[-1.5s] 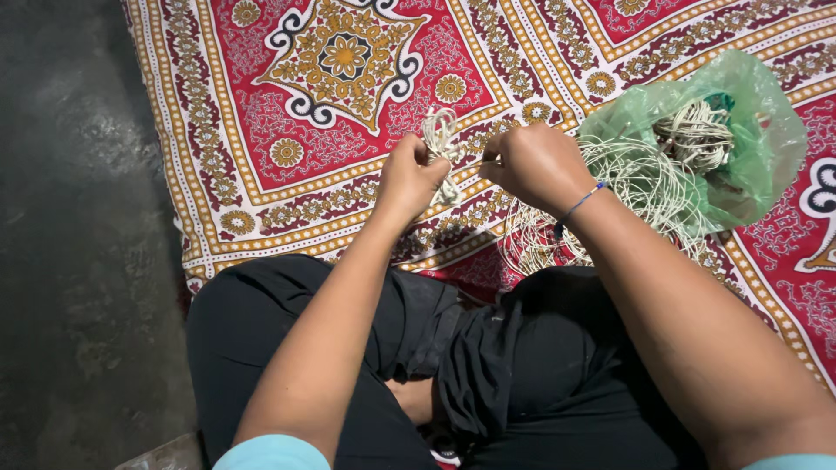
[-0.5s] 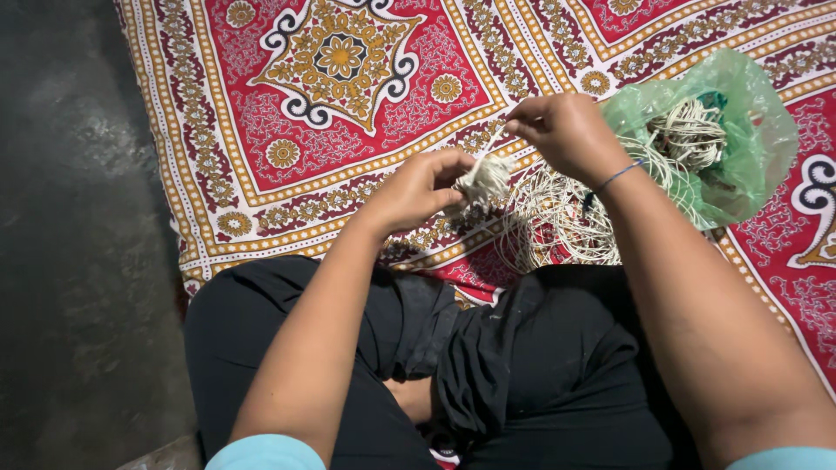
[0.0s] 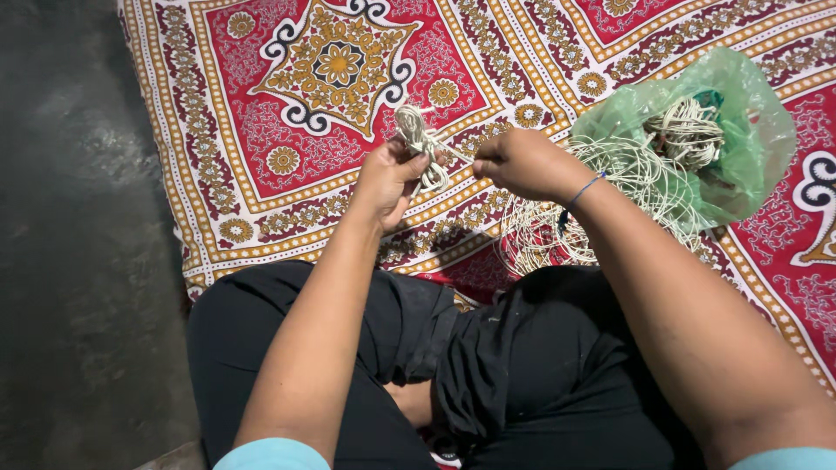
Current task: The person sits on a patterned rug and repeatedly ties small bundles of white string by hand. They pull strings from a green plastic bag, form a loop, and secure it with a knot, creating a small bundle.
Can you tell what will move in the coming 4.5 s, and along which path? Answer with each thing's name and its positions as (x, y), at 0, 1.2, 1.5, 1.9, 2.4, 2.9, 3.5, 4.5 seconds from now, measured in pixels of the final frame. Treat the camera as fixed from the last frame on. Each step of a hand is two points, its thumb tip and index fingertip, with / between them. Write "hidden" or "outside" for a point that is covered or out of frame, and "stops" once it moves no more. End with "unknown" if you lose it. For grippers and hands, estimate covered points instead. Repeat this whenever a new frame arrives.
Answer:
small wound bundle of white string: (421, 146) (419, 147) (431, 164) (422, 157) (425, 153) (450, 171) (484, 197) (430, 146)
left hand: (426, 157)/(427, 141) (404, 135)/(429, 145) (427, 154)/(451, 160) (430, 166)/(426, 160) (429, 167)/(415, 149) (455, 183)/(443, 163) (470, 216)/(473, 198) (433, 151)/(435, 149)
right hand: (474, 168)/(480, 170) (439, 181)/(448, 192) (466, 174)/(481, 169) (486, 159)/(495, 156) (493, 172)/(500, 163) (490, 158)/(499, 149) (490, 154)/(496, 140) (457, 182)/(469, 180)

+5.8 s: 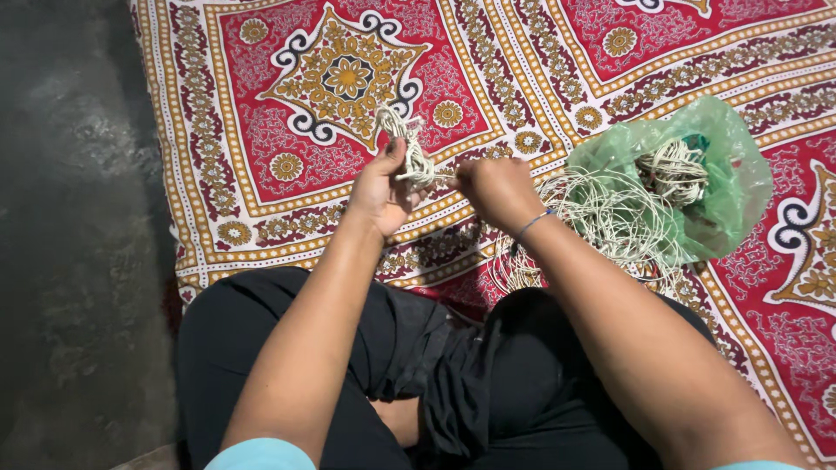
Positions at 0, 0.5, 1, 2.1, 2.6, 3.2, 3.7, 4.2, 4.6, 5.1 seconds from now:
small wound bundle of white string: (409, 148) (425, 148) (411, 138) (462, 204) (451, 168) (423, 141) (424, 146) (416, 144) stops
left hand: (398, 138)/(407, 146) (431, 150)/(432, 145) (419, 147)/(410, 133) (459, 222)/(445, 213) (445, 184)/(463, 169) (420, 141)/(431, 145) (428, 146)/(429, 140) (428, 146)/(420, 148) (415, 138)/(420, 146) (411, 132)/(418, 143)
right hand: (450, 182)/(465, 185) (475, 167)/(490, 168) (475, 187)/(488, 177) (474, 157)/(483, 152) (470, 154)/(455, 147) (475, 162)/(486, 171) (448, 180)/(463, 185) (440, 188)/(446, 192) (426, 198)/(439, 211) (457, 170)/(468, 181)

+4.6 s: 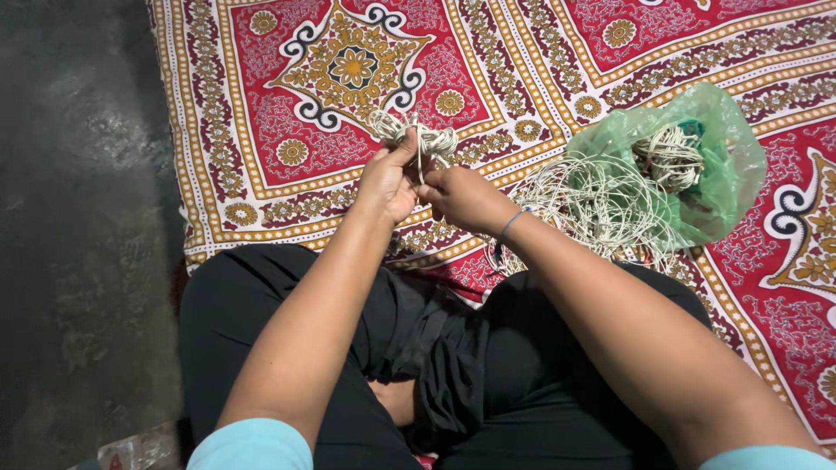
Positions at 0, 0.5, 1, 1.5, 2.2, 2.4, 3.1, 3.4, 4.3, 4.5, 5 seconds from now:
small wound bundle of white string: (413, 137) (408, 134) (430, 141) (424, 142) (489, 193) (476, 179) (431, 143) (428, 132) (428, 127) (434, 135) (434, 143)
left hand: (409, 130)/(413, 137) (405, 123)/(412, 135) (438, 153)/(428, 140) (433, 144)/(427, 146) (477, 206)/(488, 170) (461, 199)/(486, 173) (429, 155)/(436, 140) (427, 140)/(435, 123) (432, 147)/(429, 122) (436, 148)/(432, 130) (421, 147)/(436, 143)
right hand: (419, 191)/(431, 204) (450, 163)/(462, 174) (472, 144)/(474, 159) (485, 161)/(485, 174) (489, 165)/(494, 156) (493, 158)/(488, 169) (463, 187)/(487, 204) (469, 155)/(467, 178) (457, 166)/(463, 193) (438, 182)/(450, 203) (428, 195)/(438, 211)

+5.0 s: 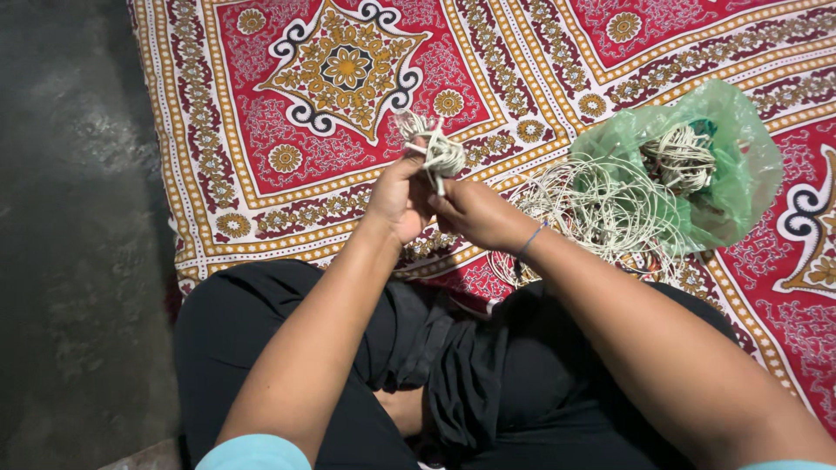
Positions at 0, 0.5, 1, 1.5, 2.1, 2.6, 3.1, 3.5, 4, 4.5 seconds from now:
small wound bundle of white string: (434, 148) (426, 151) (442, 159) (465, 173) (470, 193) (485, 211) (491, 204) (493, 186) (481, 168) (472, 170)
left hand: (420, 151)/(435, 147) (414, 152)/(427, 147) (446, 165)/(449, 158) (459, 194)/(466, 164) (477, 219)/(481, 189) (479, 231)/(485, 218) (477, 218)/(494, 199) (472, 205)/(492, 169) (475, 193)/(473, 143) (475, 194)/(481, 156)
right hand: (428, 200)/(438, 215) (476, 179)/(496, 179) (489, 172)/(496, 167) (487, 187)/(484, 180) (479, 170)/(483, 160) (516, 176)/(509, 165) (527, 173)/(519, 165) (516, 158)/(512, 156) (504, 144)/(505, 153) (494, 157)/(494, 162)

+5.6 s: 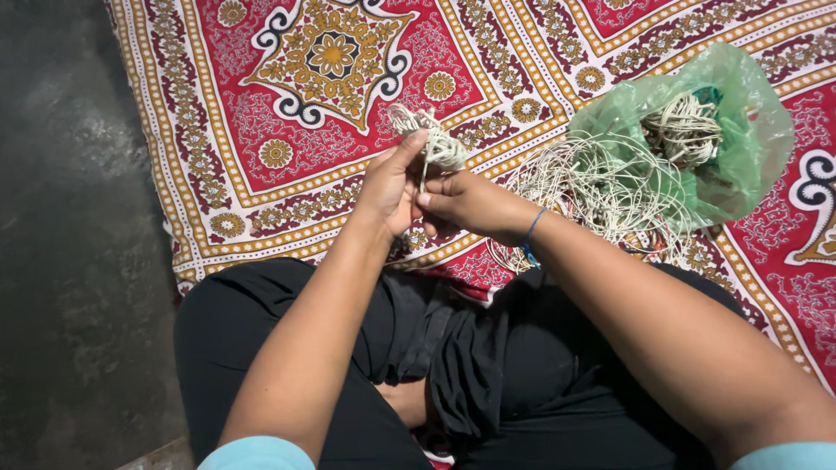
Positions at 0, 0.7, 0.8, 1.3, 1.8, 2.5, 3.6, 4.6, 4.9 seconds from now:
small wound bundle of white string: (428, 138) (420, 146) (430, 152) (454, 197) (478, 208) (420, 139) (417, 129) (388, 127) (387, 131)
left hand: (416, 135)/(434, 149) (419, 136)/(434, 134) (434, 149)/(436, 134) (471, 208)/(482, 163) (462, 236)/(464, 189) (416, 143)/(421, 135) (407, 130)/(422, 137) (374, 120)/(402, 123) (376, 119)/(392, 126)
right hand: (418, 198)/(419, 219) (481, 174)/(486, 169) (495, 173)/(500, 159) (496, 161)/(498, 146) (479, 169)/(481, 155) (455, 155)/(461, 176) (409, 205)/(413, 223) (498, 161)/(499, 151) (519, 169)/(509, 141)

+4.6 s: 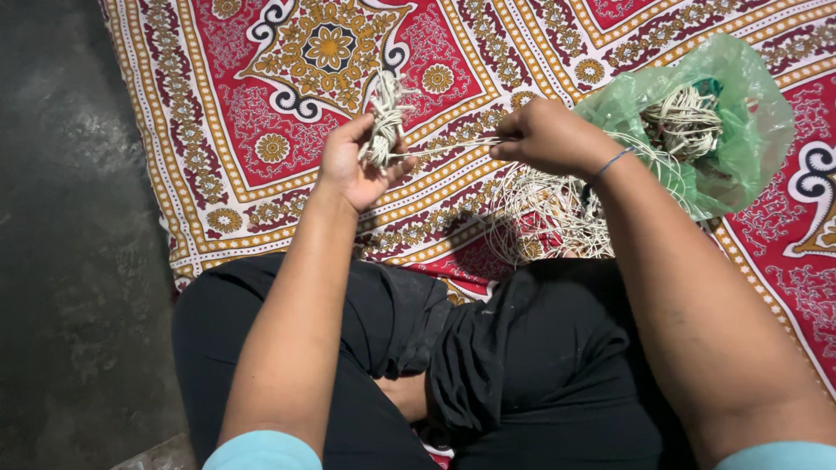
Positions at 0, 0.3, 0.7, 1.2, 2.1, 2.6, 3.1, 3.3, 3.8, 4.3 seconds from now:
small wound bundle of white string: (384, 121) (382, 126) (383, 118) (415, 136) (486, 196) (453, 154) (413, 131) (416, 130) (404, 134) (404, 133)
left hand: (369, 114)/(397, 117) (371, 113)/(388, 120) (375, 108)/(388, 115) (412, 135)/(422, 136) (469, 216)/(479, 172) (448, 173)/(458, 134) (410, 134)/(406, 112) (420, 138)/(417, 115) (403, 134)/(397, 133) (386, 113)/(413, 126)
right hand: (494, 155)/(495, 145) (515, 162)/(505, 134) (520, 141)/(524, 153) (533, 124)/(536, 133) (499, 137)/(500, 127) (488, 130)/(494, 137) (451, 154)/(465, 176) (444, 165)/(447, 185) (411, 189)/(417, 216) (428, 186)/(443, 209)

